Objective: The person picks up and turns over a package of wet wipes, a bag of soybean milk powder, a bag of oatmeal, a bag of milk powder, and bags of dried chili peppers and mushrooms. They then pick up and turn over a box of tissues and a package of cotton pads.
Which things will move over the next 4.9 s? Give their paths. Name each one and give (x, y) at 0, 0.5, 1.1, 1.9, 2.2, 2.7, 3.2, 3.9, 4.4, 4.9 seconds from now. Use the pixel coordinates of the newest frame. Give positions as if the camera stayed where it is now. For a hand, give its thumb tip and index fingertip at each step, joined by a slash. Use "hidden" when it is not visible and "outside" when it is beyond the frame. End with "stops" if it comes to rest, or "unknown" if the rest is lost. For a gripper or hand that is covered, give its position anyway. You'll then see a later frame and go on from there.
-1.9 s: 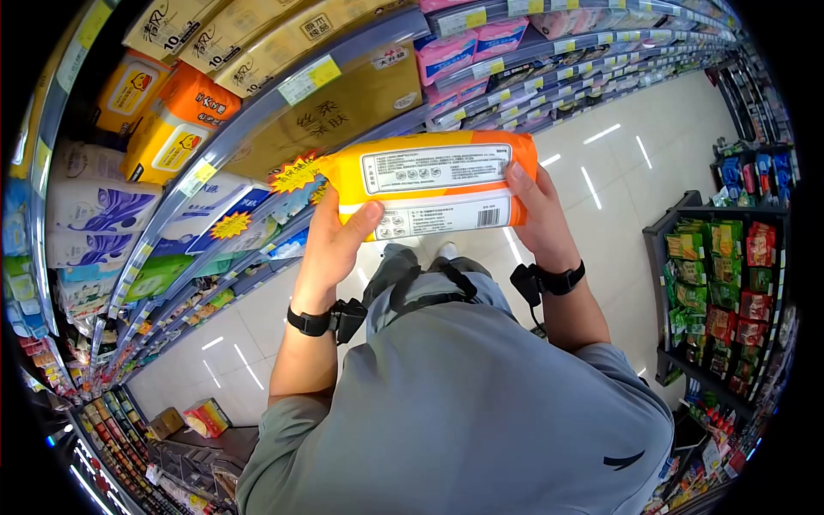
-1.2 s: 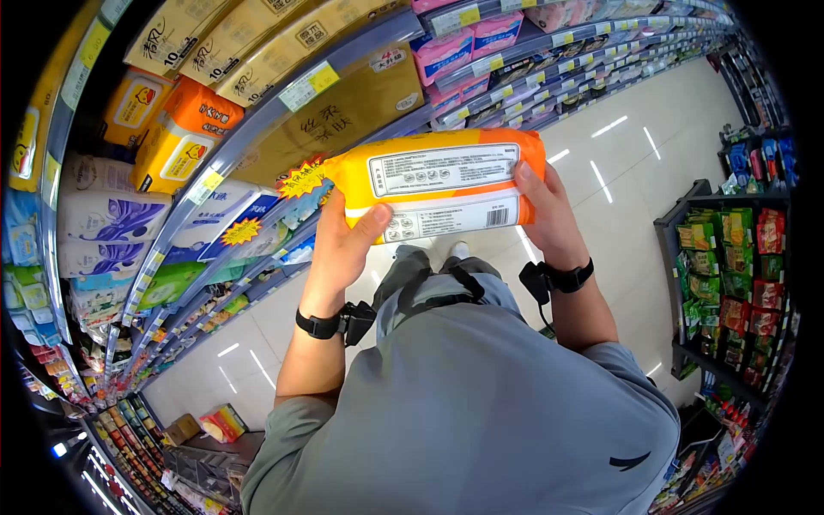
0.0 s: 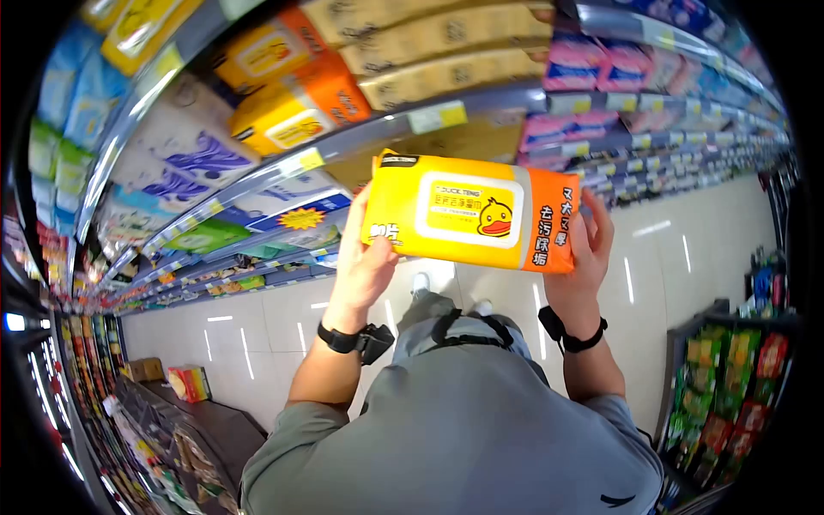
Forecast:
yellow and orange duck wet wipes pack: (469, 212) (310, 170) (248, 109) (258, 92) (254, 98) (230, 101) (225, 99) (247, 88) (263, 83) (263, 84)
left hand: (378, 237)/(381, 177) (256, 236)/(236, 167) (227, 165)/(204, 138) (249, 153)/(208, 110) (236, 157)/(206, 113) (183, 120)/(174, 104) (173, 102)/(163, 95) (158, 111)/(152, 104) (164, 126)/(149, 120) (165, 125)/(149, 122)
right hand: (550, 233)/(578, 194) (389, 194)/(385, 138) (307, 105)/(271, 71) (291, 111)/(307, 62) (263, 118)/(241, 80) (232, 132)/(224, 83) (235, 119)/(225, 75) (237, 117)/(229, 84) (316, 96)/(323, 60) (316, 101)/(325, 64)

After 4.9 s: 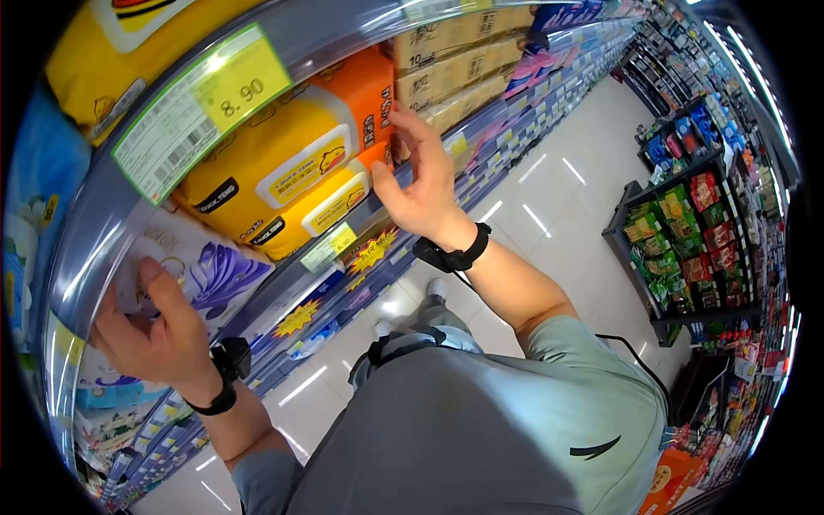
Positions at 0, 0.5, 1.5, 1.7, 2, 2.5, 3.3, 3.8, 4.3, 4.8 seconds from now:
left hand: (145, 256)/(111, 259) (173, 288)/(154, 274) (272, 269)/(264, 250) (325, 239)/(320, 216) (435, 191)/(419, 133) (447, 147)/(406, 111) (459, 146)/(401, 121) (450, 145)/(394, 122) (455, 150)/(400, 125) (465, 137)/(429, 95)
right hand: (380, 160)/(396, 112) (457, 44)/(471, 7) (452, 30)/(468, 1) (495, 37)/(509, 18) (537, 83)/(540, 73) (520, 87)/(522, 62) (516, 82)/(509, 53) (518, 87)/(512, 60) (521, 87)/(514, 61) (533, 87)/(534, 83)

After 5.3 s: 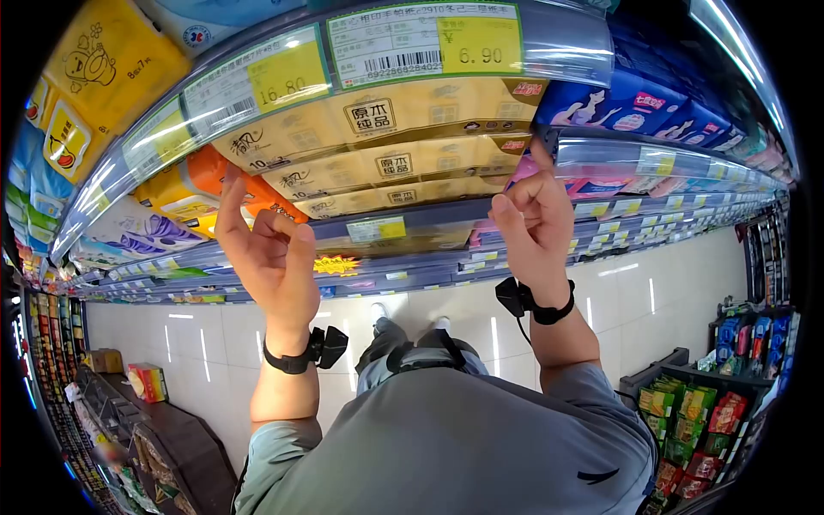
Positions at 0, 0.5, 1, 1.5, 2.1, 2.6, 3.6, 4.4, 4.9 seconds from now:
left hand: (301, 224)/(239, 178) (301, 221)/(235, 178) (283, 279)/(279, 275) (192, 352)/(188, 347) (163, 405)/(159, 404) (138, 371)/(134, 368) (98, 364)/(99, 360) (92, 338)/(94, 340) (107, 381)/(109, 381)
right hand: (499, 196)/(515, 206) (503, 205)/(518, 211) (435, 256)/(464, 277) (229, 330)/(248, 337) (147, 387)/(150, 379) (129, 345)/(132, 339) (153, 353)/(156, 349) (121, 348)/(123, 346) (112, 345)/(113, 341)

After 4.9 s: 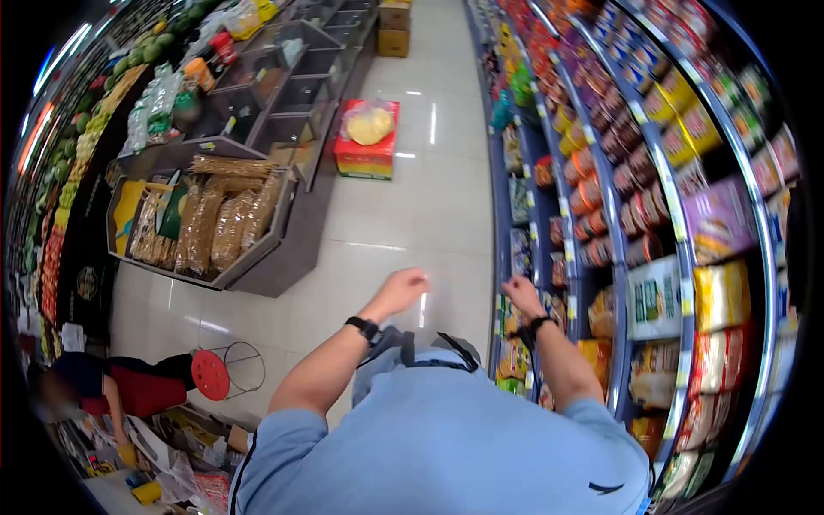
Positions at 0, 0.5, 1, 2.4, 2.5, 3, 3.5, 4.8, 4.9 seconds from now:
left hand: (423, 286)/(421, 286) (323, 300)/(321, 306) (347, 240)/(346, 244) (312, 244)/(317, 255) (359, 247)/(366, 256) (424, 187)/(431, 190) (419, 291)/(419, 293) (499, 296)/(501, 291) (503, 289)/(504, 283)
right hand: (503, 286)/(508, 289) (461, 259)/(465, 264) (405, 163)/(407, 163) (329, 127)/(333, 126) (322, 122)/(326, 119) (310, 165)/(310, 165) (314, 193)/(315, 195) (387, 382)/(380, 382) (389, 391)/(379, 389)

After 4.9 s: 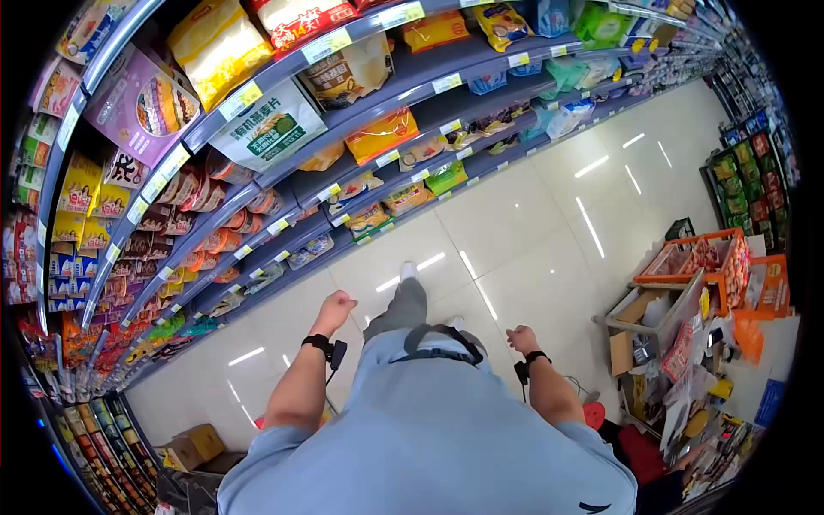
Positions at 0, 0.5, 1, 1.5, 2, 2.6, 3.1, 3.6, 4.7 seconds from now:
red and yellow soybean milk powder bag: (381, 135) (381, 135) (381, 135) (381, 135) (395, 139) (410, 140) (451, 186) (560, 161) (550, 130)
left hand: (354, 300)/(349, 302) (336, 221)/(335, 224) (354, 148)/(351, 151) (358, 145)/(350, 144) (360, 147)/(356, 145) (384, 150)/(389, 147) (413, 216)/(428, 199) (531, 178)/(526, 153) (547, 172)/(543, 138)
right hand: (507, 326)/(510, 335) (477, 240)/(479, 249) (481, 234)/(482, 237) (499, 256)/(499, 260) (509, 259)/(510, 263) (497, 210)/(496, 215) (479, 205)/(472, 201) (593, 218)/(578, 194) (593, 162)/(583, 158)

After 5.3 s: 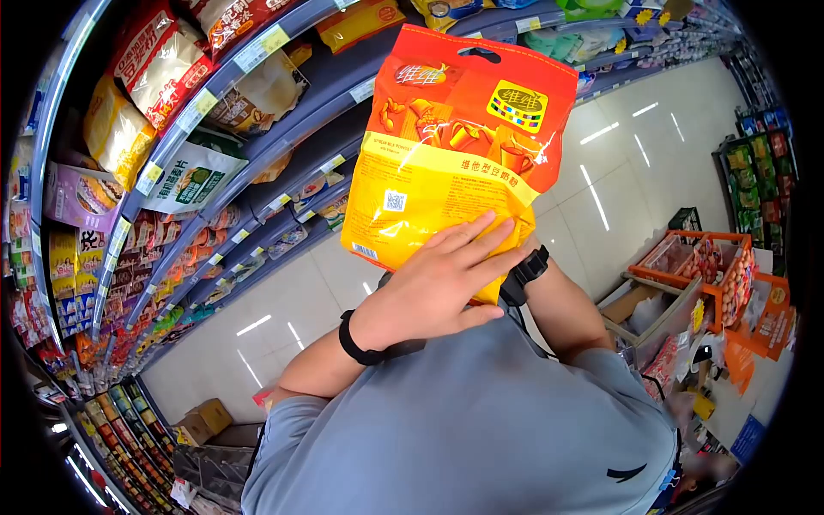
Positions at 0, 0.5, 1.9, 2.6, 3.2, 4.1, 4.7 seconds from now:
red and yellow soybean milk powder bag: (457, 161) (447, 148) (325, 150) (320, 147) stops
white and orange milk oatmeal bag: (270, 169) (270, 169) hidden hidden hidden (262, 202) (312, 293)
left hand: (495, 308)/(523, 249) (450, 202)/(430, 165) (310, 165)/(306, 166) (283, 194)/(280, 195) unknown
right hand: (504, 174)/(456, 166) (444, 188)/(430, 171) (352, 131)/(358, 133) (356, 132)/(366, 127) (446, 219)/(457, 211) (432, 228)/(436, 223) (365, 306)/(366, 274)

